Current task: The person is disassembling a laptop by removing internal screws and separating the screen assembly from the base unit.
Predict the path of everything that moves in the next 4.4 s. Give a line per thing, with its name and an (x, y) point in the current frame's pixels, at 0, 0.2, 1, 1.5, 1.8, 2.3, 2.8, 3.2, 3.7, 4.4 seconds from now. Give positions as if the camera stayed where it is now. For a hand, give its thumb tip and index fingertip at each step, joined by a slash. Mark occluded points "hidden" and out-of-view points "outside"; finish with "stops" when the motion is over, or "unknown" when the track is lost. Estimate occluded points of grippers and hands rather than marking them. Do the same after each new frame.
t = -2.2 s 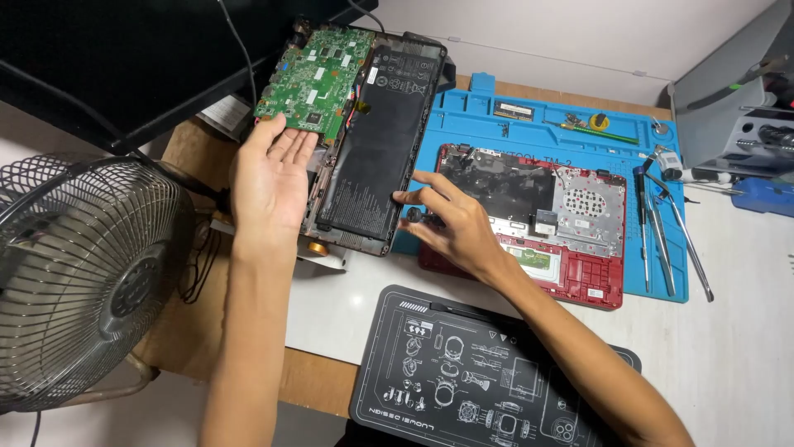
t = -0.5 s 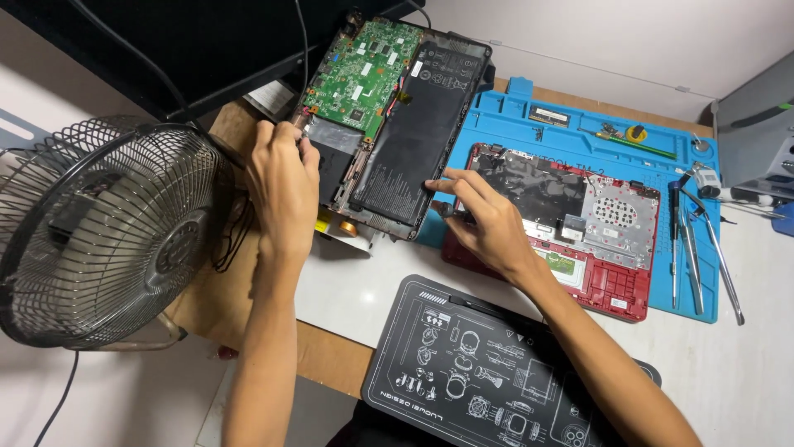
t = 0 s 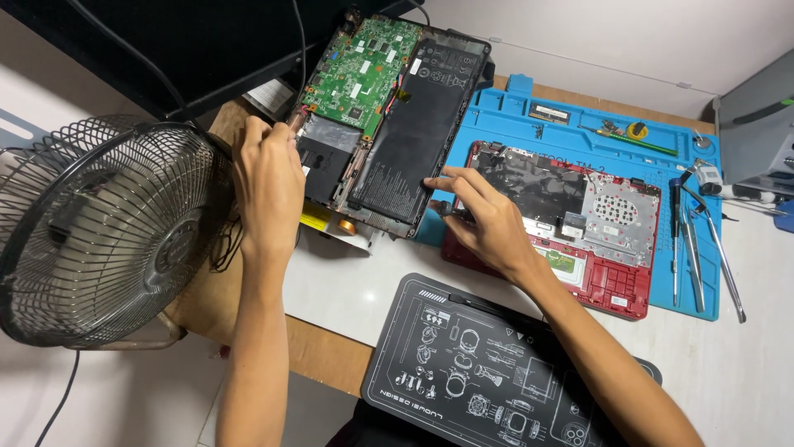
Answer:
black precision screwdriver: (447, 209) (447, 208) (445, 206) (445, 205) (443, 206) (434, 207) (432, 205) (436, 206) (501, 231) (732, 174)
open laptop chassis with green motherboard and battery: (376, 123) (377, 122) (378, 120) (377, 120) (373, 120) (363, 123) stops
left hand: (287, 145)/(292, 141) (297, 134)/(296, 132) (299, 142)/(301, 139) (298, 145)/(303, 137) (292, 148)/(304, 136) (278, 153)/(276, 135) (279, 154)/(274, 151) (283, 155)/(282, 149) (485, 240)/(482, 212) (599, 171)/(600, 170)
right hand: (432, 208)/(433, 191) (434, 207)/(436, 192) (433, 206)/(435, 190) (432, 204)/(436, 192) (433, 206)/(437, 191) (421, 207)/(426, 191) (415, 201)/(422, 191) (421, 205)/(422, 186) (496, 237)/(497, 222) (733, 170)/(741, 162)

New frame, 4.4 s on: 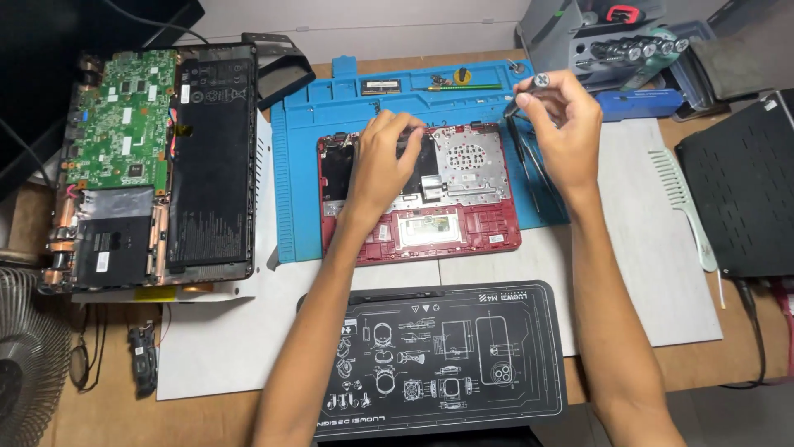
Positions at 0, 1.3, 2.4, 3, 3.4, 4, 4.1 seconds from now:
black precision screwdriver: (522, 98) (502, 99) (500, 91) stops
left hand: (422, 133)/(423, 131) (464, 122)/(478, 114) (458, 122)/(468, 115) (432, 127)/(433, 119) (439, 134)/(436, 124) stops
right hand: (521, 95)/(524, 85) (514, 87)/(506, 84) (483, 92)/(515, 68) (487, 95)/(516, 67) (495, 99)/(519, 64) (488, 93)/(512, 64) (488, 92)/(513, 65)

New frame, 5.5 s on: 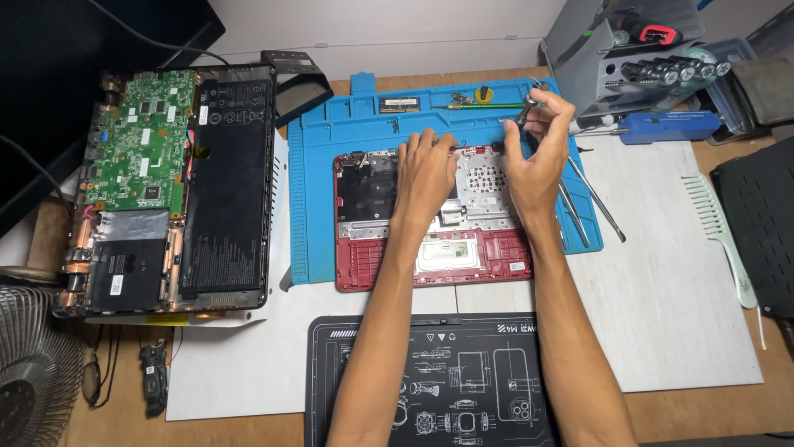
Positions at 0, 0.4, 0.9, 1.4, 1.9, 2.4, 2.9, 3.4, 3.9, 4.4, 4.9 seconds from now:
black precision screwdriver: (524, 117) (525, 116) (525, 116) (524, 117) (528, 114) (510, 116) (506, 116) (504, 120) (516, 116) (523, 113) (526, 112)
left hand: (454, 158)/(454, 147) (455, 158)/(454, 146) (455, 159)/(455, 147) (455, 159)/(454, 149) (456, 158)/(454, 148) (463, 152)/(457, 149) (466, 156)/(462, 150) (467, 152)/(461, 152) (466, 142)/(459, 149) (377, 114)/(375, 115) (361, 135)/(380, 124)
right hand: (514, 120)/(538, 91) (518, 124)/(539, 91) (519, 127)/(541, 90) (515, 119)/(539, 91) (521, 124)/(551, 87) (501, 122)/(543, 91) (498, 122)/(543, 90) (502, 121)/(547, 91) (514, 117)/(560, 89) (520, 114)/(561, 87) (521, 114)/(563, 87)

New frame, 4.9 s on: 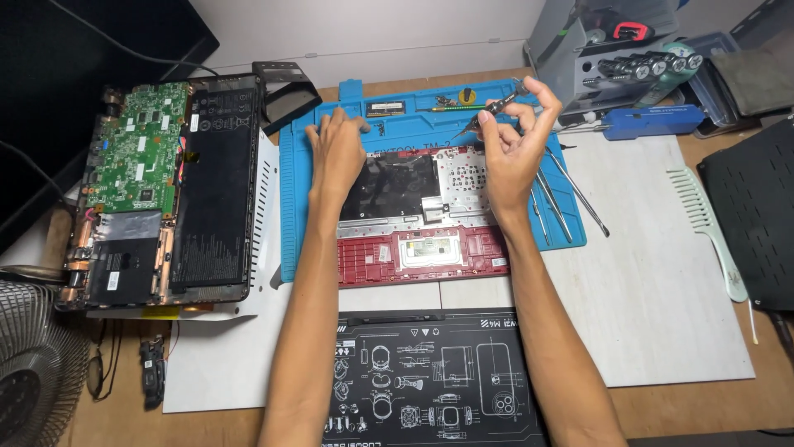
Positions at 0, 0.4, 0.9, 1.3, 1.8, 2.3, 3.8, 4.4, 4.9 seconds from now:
black precision screwdriver: (493, 109) (491, 110) (485, 112) (499, 110) (496, 145) (493, 144) (301, 166) (304, 157) (308, 161)
left hand: (348, 139)/(366, 127) (350, 146)/(361, 127) (335, 143)/(337, 142) (322, 160)/(329, 149) (323, 164)/(329, 152) (319, 165)/(329, 160) (311, 172)/(320, 167) (294, 175)/(316, 166) (293, 176)/(317, 167)
right hand: (488, 112)/(525, 84) (486, 113)/(523, 84) (484, 114)/(522, 86) (494, 120)/(510, 85) (486, 145)/(486, 148) (478, 140)/(492, 156) (303, 180)/(307, 165) (303, 171)/(304, 152) (312, 175)/(312, 159)

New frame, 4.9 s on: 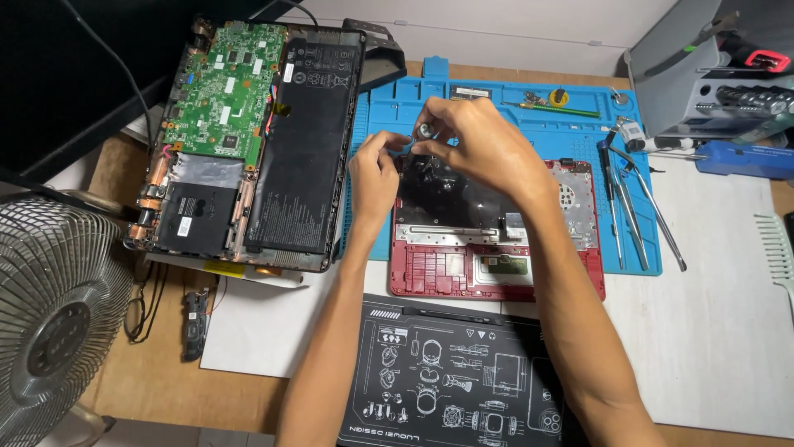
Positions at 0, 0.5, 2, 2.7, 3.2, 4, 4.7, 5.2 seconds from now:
left hand: (380, 149)/(409, 145) (392, 146)/(416, 142) (418, 144)/(407, 150) (422, 151)/(395, 127) (425, 150)/(399, 118) (440, 151)/(404, 109) (417, 149)/(389, 124) (432, 152)/(400, 117)
right hand: (421, 153)/(424, 136) (421, 151)/(420, 136) (395, 135)/(408, 122) (395, 134)/(412, 125) (396, 134)/(410, 126) (400, 129)/(416, 121) stops

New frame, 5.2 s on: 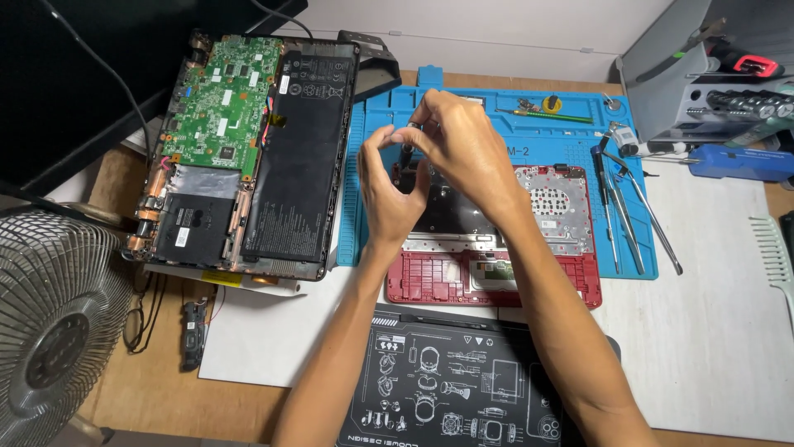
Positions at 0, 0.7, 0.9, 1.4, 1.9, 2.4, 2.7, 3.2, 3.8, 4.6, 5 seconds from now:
black precision screwdriver: (408, 149) (409, 149) (407, 149) (424, 130) (438, 124) (483, 119) (485, 124) (496, 125) (500, 125) (495, 125) (492, 123)
left hand: (426, 160)/(394, 127) (425, 158)/(393, 130) (425, 161)/(395, 136) (414, 155)/(408, 155) (413, 155)/(412, 160) (412, 154)/(414, 160) (412, 154)/(414, 159) (416, 152)/(419, 154) (434, 124)/(440, 117) (402, 144)/(417, 131) (398, 156)/(412, 144)
right hand: (394, 135)/(415, 131) (394, 135)/(408, 125) (397, 135)/(410, 124) (421, 105)/(438, 108) (438, 97)/(455, 99) (481, 102)/(491, 100) (493, 108)/(490, 104) (510, 106)/(503, 109) (506, 106)/(510, 111) (500, 109)/(501, 110) (493, 106)/(498, 104)

